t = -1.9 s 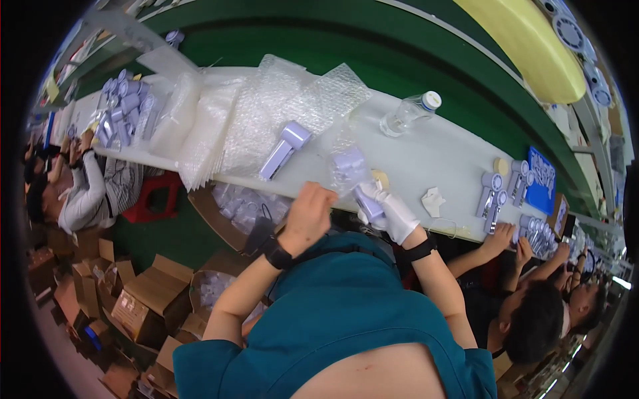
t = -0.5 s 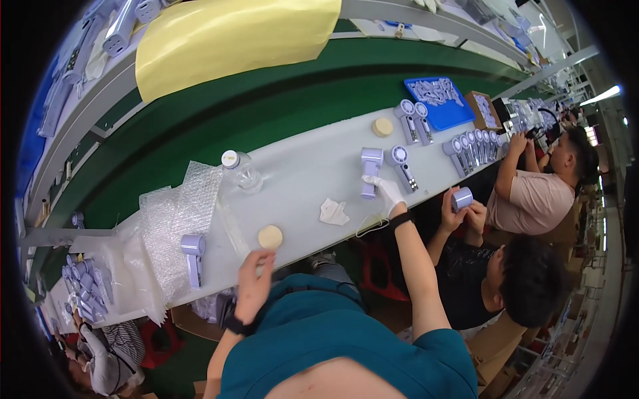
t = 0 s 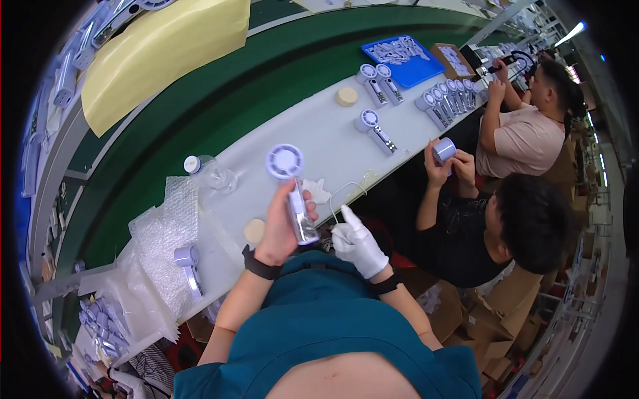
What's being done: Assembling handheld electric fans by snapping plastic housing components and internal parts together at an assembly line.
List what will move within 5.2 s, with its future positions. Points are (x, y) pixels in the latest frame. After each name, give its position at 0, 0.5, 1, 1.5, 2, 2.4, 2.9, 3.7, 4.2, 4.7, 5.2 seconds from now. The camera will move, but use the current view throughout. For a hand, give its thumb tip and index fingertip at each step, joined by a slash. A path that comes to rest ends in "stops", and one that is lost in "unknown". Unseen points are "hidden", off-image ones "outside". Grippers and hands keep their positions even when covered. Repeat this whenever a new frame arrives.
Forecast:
lavender handheld fan: (293, 190) (290, 201) (263, 193) (262, 190) (256, 188) (267, 187) (273, 179) (264, 190) (265, 188) (252, 161) (216, 174)
left hand: (293, 180)/(310, 185) (280, 181)/(303, 191) (251, 186)/(291, 192) (256, 194)/(286, 192) (248, 196)/(276, 189) (260, 190)/(285, 190) (263, 187)/(281, 183) (260, 197)/(283, 190) (268, 199)/(283, 190) (286, 191)/(248, 169) (280, 212)/(209, 180)
right hand: (338, 219)/(337, 239) (341, 234)/(334, 256) (313, 237)/(315, 257) (321, 233)/(317, 255) (321, 233)/(313, 254) unknown

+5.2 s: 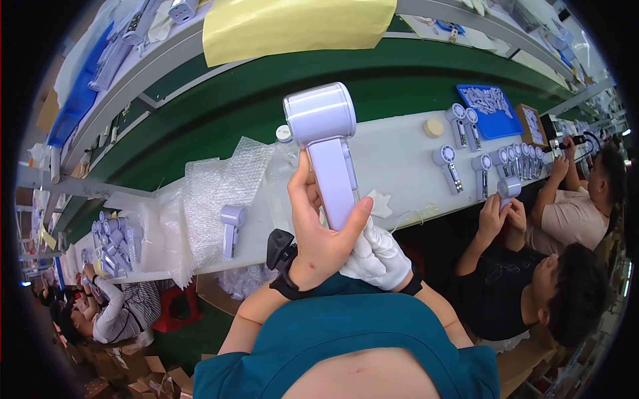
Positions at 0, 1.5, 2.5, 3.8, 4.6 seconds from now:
lavender handheld fan: (327, 148) (265, 238) (300, 259) (278, 343) (284, 343)
white charging cable: (407, 213) (376, 226) (365, 223) hidden hidden
left hand: (367, 206)/(312, 151) (288, 287)/(247, 236) (308, 301)/(288, 257) (278, 339)/(280, 344) (280, 342)/(283, 343)
right hand: (374, 221)/(366, 257) (332, 223)/(333, 247) (301, 241)/(311, 218) (348, 159)/(347, 166) (344, 159)/(343, 166)

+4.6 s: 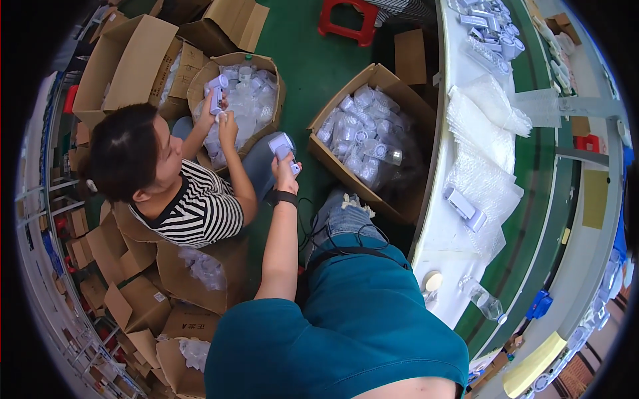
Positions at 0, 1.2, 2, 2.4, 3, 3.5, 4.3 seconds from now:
lavender handheld fan: hidden hidden (462, 184) (498, 199) (454, 340) (445, 364) (456, 327)
white charging cable: hidden hidden (398, 332) (416, 339) (435, 372) (431, 379) (434, 343)
left hand: (291, 152)/(283, 151) (408, 238)/(407, 238) (450, 190)/(454, 173) (501, 201)/(489, 215) (460, 333)/(445, 345) (452, 353)/(437, 371) (461, 319)/(443, 340)
right hand: (439, 292)/(434, 287) (428, 296)/(423, 294) (403, 306)/(400, 300) (420, 315)/(415, 306) (436, 354)/(430, 348) (430, 367)/(426, 362) (459, 336)/(455, 335)

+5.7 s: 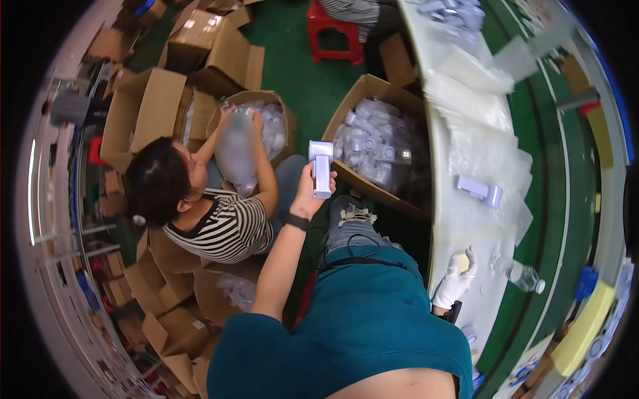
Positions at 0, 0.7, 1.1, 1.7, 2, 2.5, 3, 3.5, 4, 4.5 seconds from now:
lavender handheld fan: (321, 166) (282, 163) (258, 137) hidden hidden hidden hidden hidden hidden hidden
white work glove: hidden hidden hidden (440, 191) (464, 289) (473, 289) (476, 291) (479, 293) stops
handful of lavender button covers: hidden hidden hidden hidden hidden hidden (462, 384) (458, 397) (481, 346) (462, 337)
left hand: (314, 163)/(331, 165) (276, 160)/(285, 153) (270, 156)/(278, 151) (463, 157)/(460, 160) (497, 275)/(485, 269) (463, 296)/(468, 291) (465, 295)/(463, 291) (472, 302)/(468, 300) (472, 300)/(468, 301) (475, 303)/(471, 305)
right hand: (456, 258)/(469, 250) (423, 215)/(433, 206) (425, 208)/(428, 199) (446, 278)/(446, 257) (433, 337)/(438, 327) (483, 347)/(480, 358) (467, 371)/(469, 380) (460, 393)/(457, 398) (480, 347)/(479, 350) (455, 341)/(460, 341)

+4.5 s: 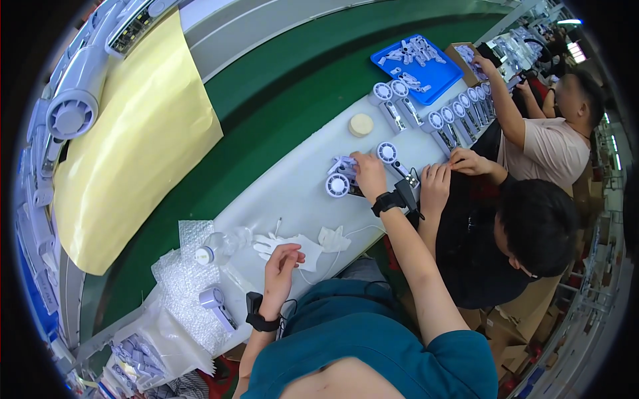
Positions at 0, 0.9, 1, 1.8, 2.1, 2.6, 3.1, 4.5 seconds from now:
lavender handheld fan: (344, 188) (335, 190) (334, 192) (353, 235) (348, 246) (346, 251) (351, 249) (315, 260)
lavender button cover: hidden (324, 253) (324, 254) (334, 250) (327, 258) (327, 264) (333, 264) hidden
left hand: (293, 256)/(298, 249) (327, 257)/(326, 247) (326, 259)/(325, 248) (338, 260)/(331, 248) (333, 266)/(327, 257) (330, 271)/(326, 261) (334, 283)/(331, 268) (325, 277)/(324, 257)
right hand: (354, 169)/(350, 162) (349, 209)/(355, 202) (347, 212)/(353, 205) (351, 254)/(344, 228) (346, 262)/(341, 238) (340, 268)/(339, 242) (351, 264)/(345, 238) (325, 291)/(326, 255)

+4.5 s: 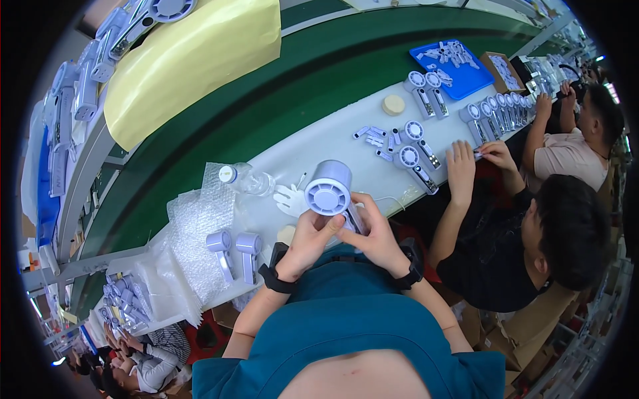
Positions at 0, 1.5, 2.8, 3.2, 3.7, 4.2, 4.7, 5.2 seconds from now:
lavender handheld fan: (335, 198) (399, 146) (422, 111) stops
lavender handheld fan: (473, 123) (473, 123) (475, 94) (409, 102) (352, 149) (342, 172) (342, 180) (344, 184)
lavender button cover: hidden hidden (361, 133) (346, 141) (324, 169) (330, 189) stops
left hand: (341, 216)/(343, 203) (305, 201)/(314, 194) (344, 167)/(346, 164) (343, 148)/(344, 137) (334, 182)/(329, 164) (334, 203)/(325, 185) (331, 202)/(323, 186) (335, 198)/(330, 186)
right hand: (338, 235)/(346, 201) (392, 171)/(401, 161) (472, 102)/(480, 100) (406, 110)/(392, 110) (373, 155)/(350, 156) (364, 178)/(349, 165) (352, 193)/(359, 163) (348, 192)/(354, 178)

